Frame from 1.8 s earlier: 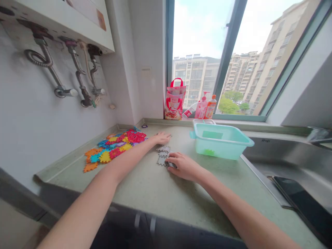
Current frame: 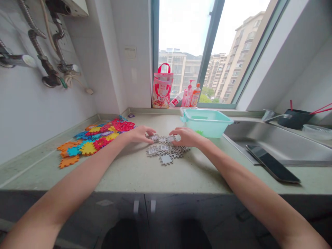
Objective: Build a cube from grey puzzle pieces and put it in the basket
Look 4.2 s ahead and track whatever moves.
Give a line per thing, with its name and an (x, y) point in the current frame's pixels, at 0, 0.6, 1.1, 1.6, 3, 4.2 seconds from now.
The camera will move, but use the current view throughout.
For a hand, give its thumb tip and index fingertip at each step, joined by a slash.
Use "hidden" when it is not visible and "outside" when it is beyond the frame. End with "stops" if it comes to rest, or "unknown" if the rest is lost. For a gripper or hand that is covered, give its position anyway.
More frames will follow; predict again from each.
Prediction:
stack of grey puzzle pieces: (155, 138) (162, 138) (163, 138) (162, 138) (163, 137) (159, 136)
left hand: (153, 142)/(156, 133) (161, 143)/(163, 135) (162, 143)/(162, 136) (165, 142)/(168, 138) (163, 143)/(165, 132) (162, 142)/(160, 124)
right hand: (173, 142)/(170, 136) (169, 141)/(167, 139) (174, 136)/(171, 137) (172, 140)/(169, 139) (168, 142)/(165, 137) (165, 145)/(163, 142)

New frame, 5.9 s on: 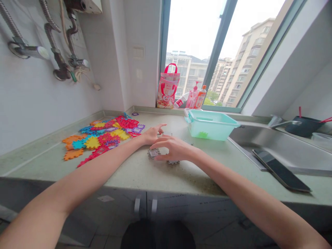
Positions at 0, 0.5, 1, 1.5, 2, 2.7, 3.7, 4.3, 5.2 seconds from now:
stack of grey puzzle pieces: (160, 136) (163, 136) (164, 137) (162, 135) (164, 137) (164, 136) (166, 137) (167, 138) (168, 139)
grey lattice puzzle piece: (154, 152) (164, 133) hidden hidden hidden hidden hidden hidden hidden
grey toothed puzzle piece: hidden hidden hidden hidden hidden hidden hidden (188, 142) (176, 129)
grey toothed puzzle piece: hidden hidden hidden (183, 153) (183, 153) (183, 153) (173, 133) hidden hidden
grey toothed puzzle piece: hidden hidden hidden (181, 148) (180, 135) hidden hidden hidden hidden
right hand: (156, 159)/(151, 152) (164, 140)/(162, 133) (168, 135)/(167, 131) (178, 154)/(179, 146) (176, 138)/(174, 133) (180, 144)/(181, 140) (172, 136)/(168, 132) (183, 130)/(181, 130) (173, 133)/(171, 128)

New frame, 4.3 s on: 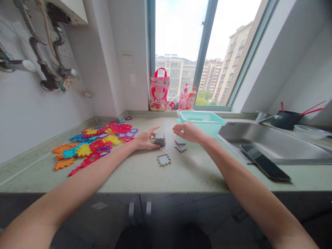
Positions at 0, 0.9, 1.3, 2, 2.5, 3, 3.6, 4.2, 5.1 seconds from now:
solid grey puzzle piece: (163, 160) (163, 160) (163, 160) (163, 160) (163, 160) (163, 160) (163, 160) (163, 160) (163, 150)
grey toothed puzzle piece: (181, 149) (181, 149) (181, 149) (177, 146) (155, 134) hidden hidden hidden hidden
grey toothed puzzle piece: (179, 142) (165, 132) (158, 136) hidden hidden hidden hidden hidden hidden
left hand: (159, 147)/(159, 127) (160, 148)/(161, 129) (159, 147)/(161, 129) (157, 145)/(157, 129) (162, 142)/(159, 137) (163, 142)/(158, 137) (160, 135)/(159, 124) (162, 141)/(160, 128) (160, 146)/(160, 128)
right hand: (174, 132)/(172, 132) (164, 135)/(161, 131) (162, 136)/(161, 131) (178, 150)/(173, 145) (158, 135)/(158, 130) (159, 138)/(157, 134) (169, 150)/(164, 149) (166, 148)/(167, 144) (165, 155)/(160, 148)

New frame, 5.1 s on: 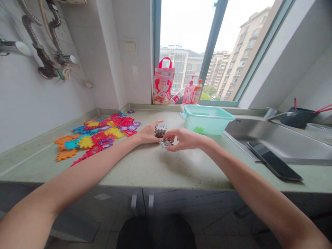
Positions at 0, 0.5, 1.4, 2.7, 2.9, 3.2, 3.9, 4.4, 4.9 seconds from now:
stack of grey puzzle pieces: (160, 131) (164, 134) (163, 131) (174, 111) (198, 99) (206, 111) hidden hidden hidden
solid grey puzzle piece: (167, 144) (165, 129) hidden hidden hidden hidden hidden hidden hidden
left hand: (164, 140)/(163, 122) (169, 143)/(169, 123) (166, 143)/(168, 123) (152, 141)/(154, 128) (152, 141)/(154, 128) (152, 141)/(154, 128) (152, 140)/(153, 130) (156, 134)/(153, 128) (156, 148)/(153, 144)
right hand: (169, 149)/(163, 142) (165, 133)/(164, 126) (166, 138)/(158, 125) (176, 118)/(167, 110) (199, 106)/(192, 99) (205, 118)/(202, 111) (203, 93)/(204, 91) (157, 137)/(155, 133) (164, 137)/(159, 135)

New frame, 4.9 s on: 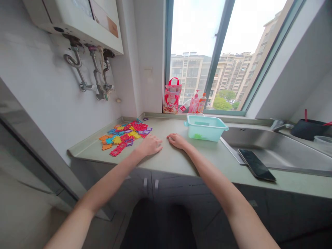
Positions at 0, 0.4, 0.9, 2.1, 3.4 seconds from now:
purple puzzle piece: hidden (128, 143) (143, 146) (164, 141) (165, 135)
left hand: (162, 147)/(161, 145) (126, 156)/(121, 146) (151, 165)/(150, 150) (140, 148)/(139, 143) (146, 139)/(143, 129)
right hand: (170, 140)/(166, 139) (171, 142)/(168, 141) (168, 143)/(165, 141) (164, 143)/(163, 141) (144, 133)/(141, 133)

